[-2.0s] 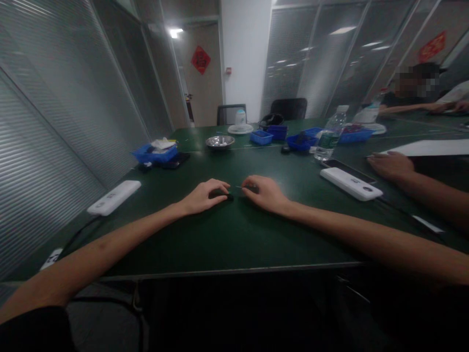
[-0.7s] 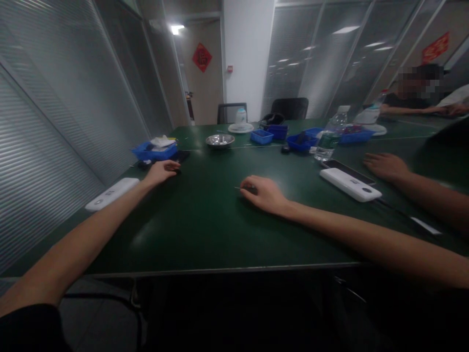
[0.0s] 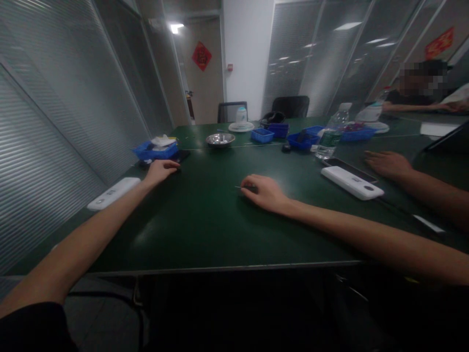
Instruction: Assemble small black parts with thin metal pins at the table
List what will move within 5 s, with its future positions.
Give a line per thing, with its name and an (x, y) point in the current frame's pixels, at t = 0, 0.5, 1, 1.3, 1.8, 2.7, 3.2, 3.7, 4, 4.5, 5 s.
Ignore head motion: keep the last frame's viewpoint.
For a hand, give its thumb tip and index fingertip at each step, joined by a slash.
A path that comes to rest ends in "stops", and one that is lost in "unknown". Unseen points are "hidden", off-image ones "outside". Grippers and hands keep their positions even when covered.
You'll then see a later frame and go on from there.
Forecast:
small black plastic part: (176, 170) (174, 171) (204, 181) (223, 195) (224, 198) (226, 195) (218, 186) (174, 169) (169, 169) (170, 170) (175, 171)
thin metal pin tool with dark handle: (246, 188) (246, 188) (244, 190) (242, 196) (240, 197) (248, 185) stops
left hand: (178, 170)/(179, 167) (179, 170)/(180, 166) (204, 183)/(208, 177) (223, 199)/(228, 192) (223, 199)/(227, 196) (227, 198)/(228, 195) (218, 188)/(221, 185) (175, 171)/(177, 167) (172, 169)/(175, 166) (170, 169)/(175, 166) (175, 170)/(181, 169)
right hand: (244, 191)/(243, 188) (244, 192)/(242, 189) (242, 194)/(241, 191) (242, 199)/(238, 195) (242, 201)/(238, 197) (246, 189)/(245, 187) stops

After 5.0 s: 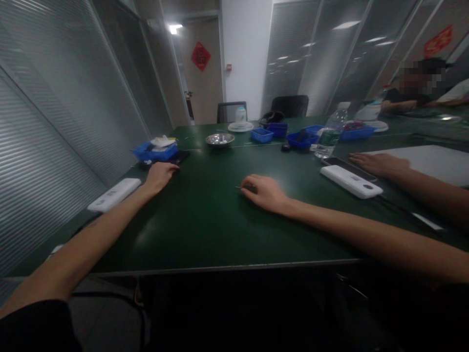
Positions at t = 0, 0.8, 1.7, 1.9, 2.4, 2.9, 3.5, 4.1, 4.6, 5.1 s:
small black plastic part: (174, 172) (213, 184) (224, 197) (226, 198) (226, 197) (216, 187) (169, 172) (170, 170) (169, 170) (223, 192)
thin metal pin tool with dark handle: (247, 188) (246, 188) (240, 196) (239, 197) (248, 185) (247, 185) (247, 187) (247, 188) (247, 187) (241, 195)
left hand: (175, 171)/(181, 169) (213, 186)/(216, 182) (224, 200)/(229, 196) (225, 200)/(230, 197) (227, 201)/(228, 196) (216, 188)/(220, 185) (174, 172)/(173, 169) (174, 170)/(174, 168) (174, 171)/(173, 165) (222, 194)/(226, 189)
right hand: (244, 191)/(243, 189) (243, 193)/(242, 189) (240, 201)/(237, 198) (240, 202)/(237, 197) (245, 189)/(244, 187) (244, 189)/(243, 187) (244, 190)/(243, 188) (244, 190)/(243, 188) (244, 191)/(243, 189) (242, 198)/(239, 195)

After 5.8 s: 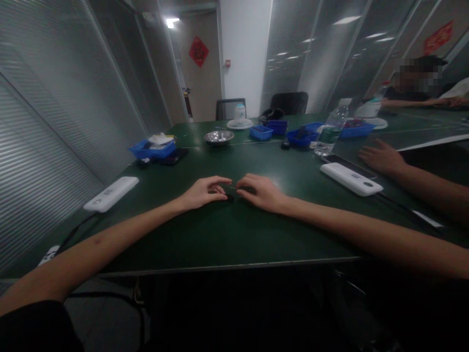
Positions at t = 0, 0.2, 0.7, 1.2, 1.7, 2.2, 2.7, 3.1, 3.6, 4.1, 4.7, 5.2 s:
small black plastic part: (227, 197) (226, 194) (229, 193) (233, 195) (215, 181) (173, 167) (174, 167) (174, 167) (175, 168) (231, 192) (221, 189) (169, 168)
thin metal pin tool with dark handle: (243, 190) (246, 184) (247, 181) (248, 181) (246, 182) (247, 184) (246, 184) (246, 185) (246, 185) (245, 188) stops
left hand: (226, 199)/(232, 185) (224, 195)/(226, 191) (228, 196)/(231, 192) (234, 199)/(238, 195) (214, 185)/(217, 181) (174, 171)/(174, 166) (157, 171)/(154, 164) (160, 169)/(159, 166) (174, 171)/(179, 166) (227, 196)/(235, 186) (217, 190)/(221, 187) (168, 172)/(168, 169)
right hand: (241, 193)/(238, 190) (243, 187)/(242, 185) (245, 185)/(243, 183) (245, 184)/(243, 183) (245, 186)/(243, 184) (244, 187)/(243, 186) (243, 188)/(242, 186) (244, 188)/(242, 186) (243, 189)/(242, 187) (242, 192)/(241, 190) stops

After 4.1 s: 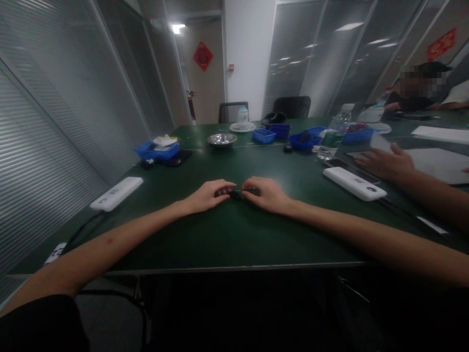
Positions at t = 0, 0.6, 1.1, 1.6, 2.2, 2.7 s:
small black plastic part: (234, 194) (224, 190) (173, 169) (169, 170) (169, 170) (176, 172)
left hand: (230, 198)/(238, 189) (221, 192)/(224, 189) (171, 173)/(172, 170) (158, 171)/(157, 171) (168, 170)/(169, 168) (177, 174)/(178, 171)

